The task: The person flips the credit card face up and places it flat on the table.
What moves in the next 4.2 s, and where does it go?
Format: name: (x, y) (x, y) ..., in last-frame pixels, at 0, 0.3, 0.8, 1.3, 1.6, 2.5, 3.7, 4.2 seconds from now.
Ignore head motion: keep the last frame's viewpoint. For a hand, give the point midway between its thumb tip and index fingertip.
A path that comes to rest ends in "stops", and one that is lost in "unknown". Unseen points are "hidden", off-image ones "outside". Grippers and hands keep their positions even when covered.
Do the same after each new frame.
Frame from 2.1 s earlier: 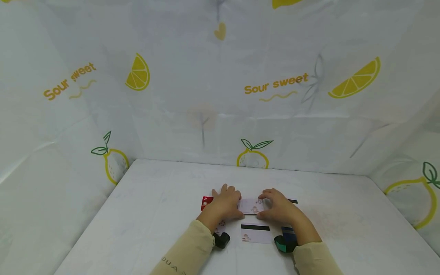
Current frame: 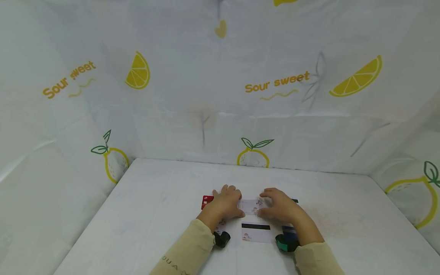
left hand: (247, 210) (247, 209) (249, 209) (250, 231) (250, 233) (251, 231) stops
right hand: (264, 206) (264, 204) (269, 224) (270, 233) (269, 233) (270, 232) (269, 231) (269, 229)

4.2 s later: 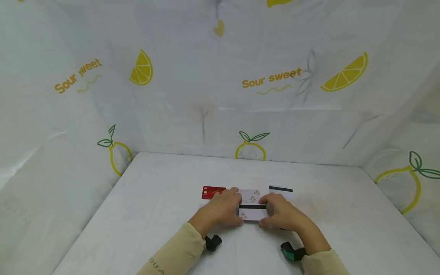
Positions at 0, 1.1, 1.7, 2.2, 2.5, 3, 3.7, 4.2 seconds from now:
pale pink patterned card: (253, 212) (255, 212) (256, 210) (256, 208) (252, 206) (254, 203) (250, 205) (252, 210)
left hand: (247, 215) (253, 213) (254, 211) (256, 210) (257, 211) (255, 214) (247, 216) (247, 216)
right hand: (264, 215) (256, 213) (255, 211) (255, 209) (257, 205) (261, 202) (259, 204) (262, 212)

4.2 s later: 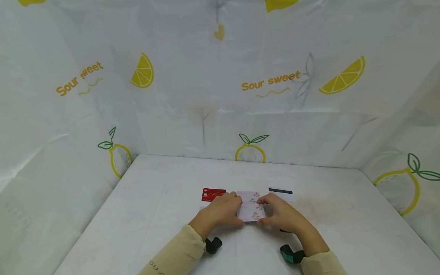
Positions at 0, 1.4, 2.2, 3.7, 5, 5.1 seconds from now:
pale pink patterned card: (252, 212) (251, 219) (250, 218) (241, 215) stops
blue VIP card: (286, 231) (286, 231) hidden (295, 228) (298, 234) (298, 235)
left hand: (247, 218) (246, 221) (246, 220) (287, 228) stops
right hand: (262, 214) (262, 222) (264, 215) (305, 229) (305, 232) (305, 233)

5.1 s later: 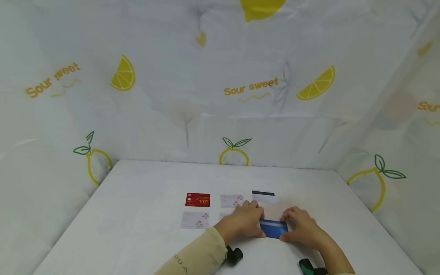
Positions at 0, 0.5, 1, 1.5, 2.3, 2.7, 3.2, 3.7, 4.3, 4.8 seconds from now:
blue VIP card: (274, 229) (274, 229) (276, 230) (276, 228) (278, 222) (278, 220) (279, 219) (279, 219) (279, 217) (277, 216)
left hand: (269, 230) (269, 230) (269, 231) (269, 231) (272, 227) (273, 225) (273, 222) (277, 220) (282, 216) (284, 220)
right hand: (286, 232) (284, 231) (287, 237) (286, 232) (285, 223) (286, 221) (285, 220) (280, 220) stops

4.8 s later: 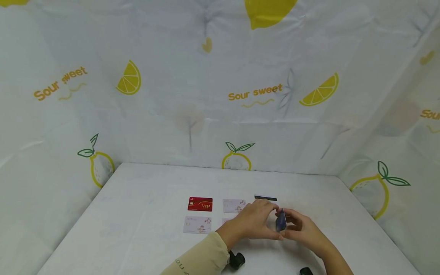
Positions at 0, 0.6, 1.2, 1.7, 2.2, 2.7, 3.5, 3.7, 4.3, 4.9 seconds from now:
blue VIP card: (280, 221) (282, 220) (283, 220) (284, 221) (281, 227) (278, 231) stops
left hand: (287, 225) (286, 226) (283, 224) (282, 225) (279, 232) (277, 235) (275, 236) (275, 237) (275, 237) (277, 228)
right hand: (284, 222) (288, 220) (290, 220) (291, 221) (288, 229) (288, 235) (286, 236) unknown

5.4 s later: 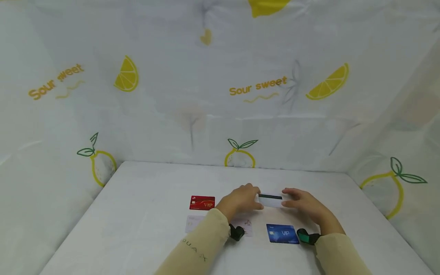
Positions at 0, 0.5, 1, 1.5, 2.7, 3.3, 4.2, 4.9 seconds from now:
white card with black stripe: (270, 200) (272, 201) (272, 205) (272, 205) (273, 203) (277, 200) (278, 198) (274, 192)
left hand: (267, 204) (267, 204) (267, 206) (269, 205) (269, 205) (274, 202) (277, 198) (278, 198)
right hand: (286, 198) (285, 203) (286, 206) (285, 208) (282, 206) (279, 201) (278, 199) (282, 192)

